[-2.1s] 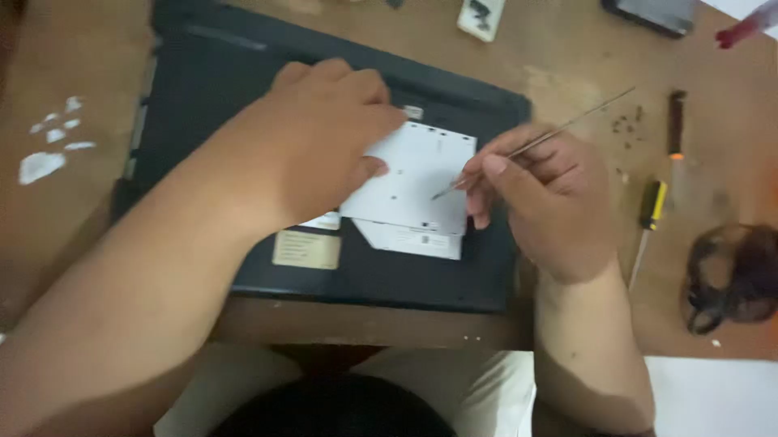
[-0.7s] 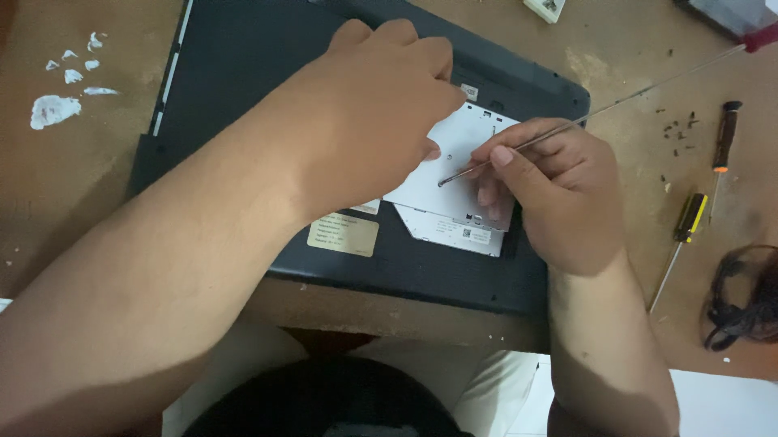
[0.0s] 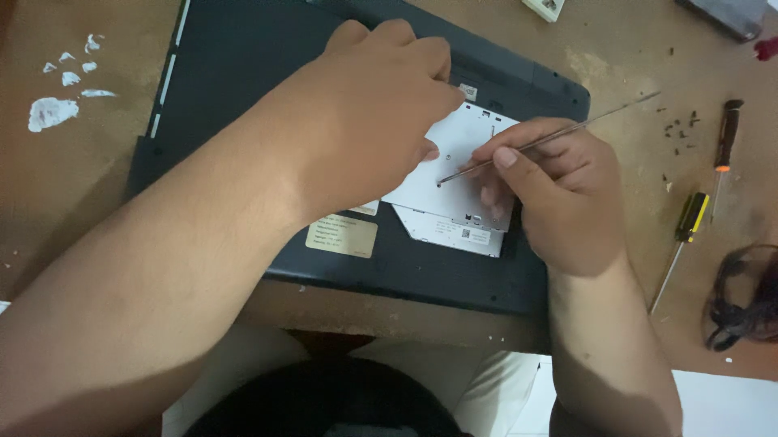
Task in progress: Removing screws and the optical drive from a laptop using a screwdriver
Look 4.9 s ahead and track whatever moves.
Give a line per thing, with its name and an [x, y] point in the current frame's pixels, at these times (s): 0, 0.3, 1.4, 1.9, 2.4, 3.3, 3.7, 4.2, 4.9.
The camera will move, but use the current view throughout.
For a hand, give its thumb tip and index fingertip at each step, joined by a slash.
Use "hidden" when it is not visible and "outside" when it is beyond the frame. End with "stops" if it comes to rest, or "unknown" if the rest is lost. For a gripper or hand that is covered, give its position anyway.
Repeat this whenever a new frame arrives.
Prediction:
long screwdriver with clear and red handle: [620, 107] [619, 123] [641, 133] [646, 132] [644, 130] [642, 125] [643, 128] [644, 126] [689, 120]
right hand: [496, 147]/[477, 158] [498, 152]/[479, 165] [499, 164]/[477, 169] [503, 171]/[482, 170] [499, 168]/[475, 169] [501, 161]/[477, 163] [502, 168]/[477, 168] [503, 164]/[479, 166] [490, 167]/[456, 185]

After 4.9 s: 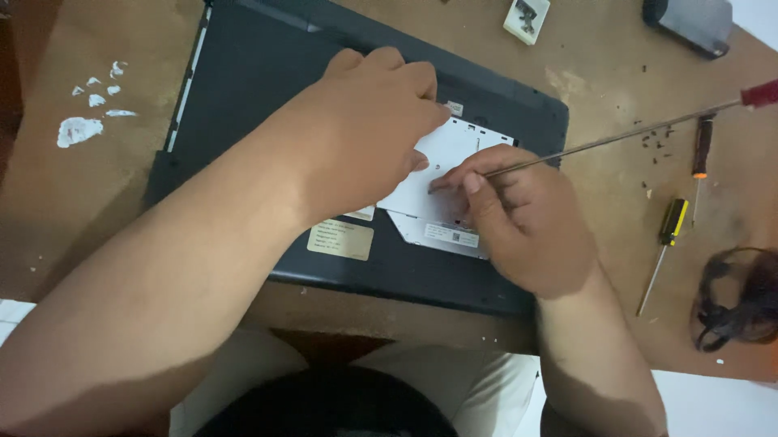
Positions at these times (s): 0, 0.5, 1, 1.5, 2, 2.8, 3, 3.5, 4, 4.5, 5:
long screwdriver with clear and red handle: [644, 130] [583, 103] [559, 69] [565, 76] [580, 66] outside [773, 117] [751, 108] [735, 104] outside outside
silver optical drive: [439, 180] [442, 203] [442, 203] [442, 203] [442, 203] [454, 183] [451, 182] [468, 188] [486, 188] [484, 190] [450, 190]
left hand: [416, 157]/[441, 121] [513, 147]/[520, 148] [503, 140]/[515, 139] [515, 154]/[518, 147] [519, 151]/[522, 109] [416, 228]/[451, 105] [413, 230]/[452, 99] [403, 235]/[433, 110] [398, 241]/[448, 117] [404, 239]/[454, 106] [394, 240]/[406, 124]
right hand: [474, 175]/[445, 193] [465, 191]/[470, 202] [461, 185]/[447, 183] [450, 194]/[457, 208] [462, 180]/[467, 194] [646, 101]/[646, 103] [642, 95]/[643, 99] [644, 94]/[643, 107] [644, 96]/[638, 105] [694, 109]/[694, 117] [632, 145]/[624, 152]

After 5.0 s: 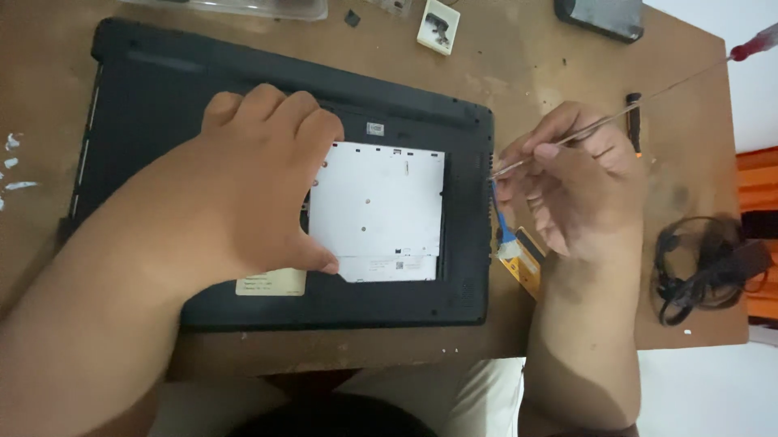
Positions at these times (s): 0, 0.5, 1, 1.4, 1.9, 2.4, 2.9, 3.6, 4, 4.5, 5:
long screwdriver with clear and red handle: [656, 93] [719, 98] [686, 89] [702, 89] [710, 80] [605, 86] [603, 91] [616, 108] [557, 106] [538, 102] [532, 102]
left hand: [333, 269]/[327, 153] [323, 273]/[333, 143] [326, 273]/[334, 139] [327, 272]/[334, 142] [330, 264]/[340, 132] [318, 265]/[330, 134] [318, 269]/[330, 135] [330, 261]/[340, 138] stops
right hand: [535, 149]/[531, 155] [595, 90]/[585, 94] [567, 87]/[566, 88] [578, 81]/[577, 89] [572, 108]/[570, 109] [525, 142]/[525, 144] [532, 137]/[532, 138] [514, 159]/[514, 165] [475, 164]/[475, 168] [467, 162]/[470, 168] [465, 162]/[462, 172]

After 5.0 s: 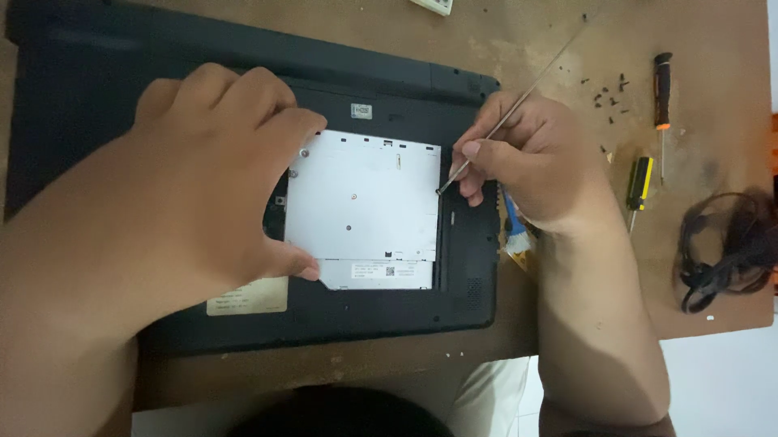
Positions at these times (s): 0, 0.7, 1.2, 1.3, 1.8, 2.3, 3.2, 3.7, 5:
long screwdriver with clear and red handle: [547, 70] [542, 72] [543, 71] [544, 73] [524, 97] [532, 86] [575, 83] [582, 86] [600, 79]
silver optical drive: [365, 211] [365, 212] [364, 211] [364, 211] [380, 222] stops
left hand: [309, 271]/[315, 122] [308, 271]/[316, 126] [306, 272]/[317, 126] [308, 274]/[319, 124] [403, 339]/[436, 181] [406, 331]/[438, 198] [389, 338]/[431, 197] [382, 341]/[429, 180] [380, 324]/[424, 186]
right hand: [466, 146]/[463, 158] [462, 144]/[465, 153] [460, 143]/[460, 156] [455, 146]/[462, 150] [459, 144]/[459, 152] [460, 146]/[456, 155] [474, 159]/[469, 157] [468, 169]/[462, 166] [465, 174]/[462, 176]

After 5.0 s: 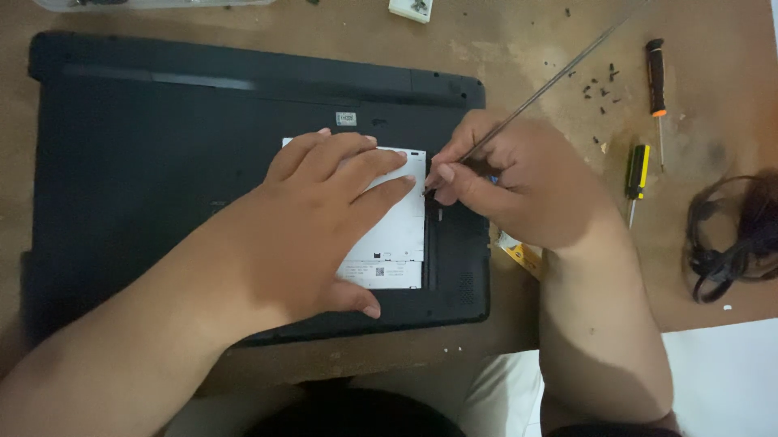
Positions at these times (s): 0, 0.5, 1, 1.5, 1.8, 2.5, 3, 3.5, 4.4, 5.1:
long screwdriver with clear and red handle: [565, 69] [565, 68] [574, 71] [586, 59] [551, 56] [597, 87] [554, 36] [573, 80] [595, 142] [607, 142]
left hand: [375, 319]/[407, 183] [375, 320]/[408, 186] [374, 322]/[408, 184] [371, 315]/[408, 180] [421, 207]/[440, 137] [471, 172]/[510, 156] [473, 145]/[445, 163] [483, 187]/[432, 206] [459, 223]/[435, 220] [463, 228]/[454, 175]
right hand: [445, 170]/[444, 172] [448, 168]/[439, 169] [443, 177]/[436, 180] [436, 189]/[429, 188] [433, 191]/[444, 198] [428, 211]/[399, 187] [453, 184]/[447, 166] [530, 211]/[506, 177] [477, 215]/[475, 205] [457, 206]/[480, 193]

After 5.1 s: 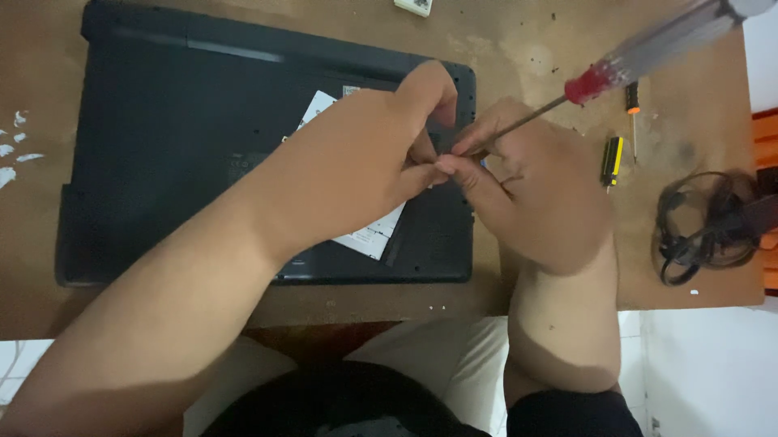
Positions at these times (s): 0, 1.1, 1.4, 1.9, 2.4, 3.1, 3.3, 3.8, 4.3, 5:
long screwdriver with clear and red handle: [562, 101] [603, 17] [660, 0] [683, 67] [715, 90] [708, 80] [719, 10] outside outside [734, 237]
silver optical drive: [357, 185] [394, 135] [427, 86] [425, 138] [438, 145] [447, 146] [445, 148] [437, 178] [437, 175] [438, 38]
left hand: [447, 173]/[441, 128] [434, 109]/[390, 75] [399, 13]/[409, 18] [394, 45]/[333, 101] [426, 80]/[387, 116] [431, 72]/[403, 105] [418, 63]/[382, 90] [393, 51]/[429, 30] [366, 34]/[405, 64] outside
right hand: [443, 155]/[464, 149] [549, 42]/[543, 52] [512, 124]/[475, 86] [527, 103]/[519, 74] [538, 112]/[530, 66] [545, 107]/[534, 69] [549, 94]/[554, 78] [535, 58]/[507, 90] [538, 75]/[483, 83] [610, 216]/[615, 191]

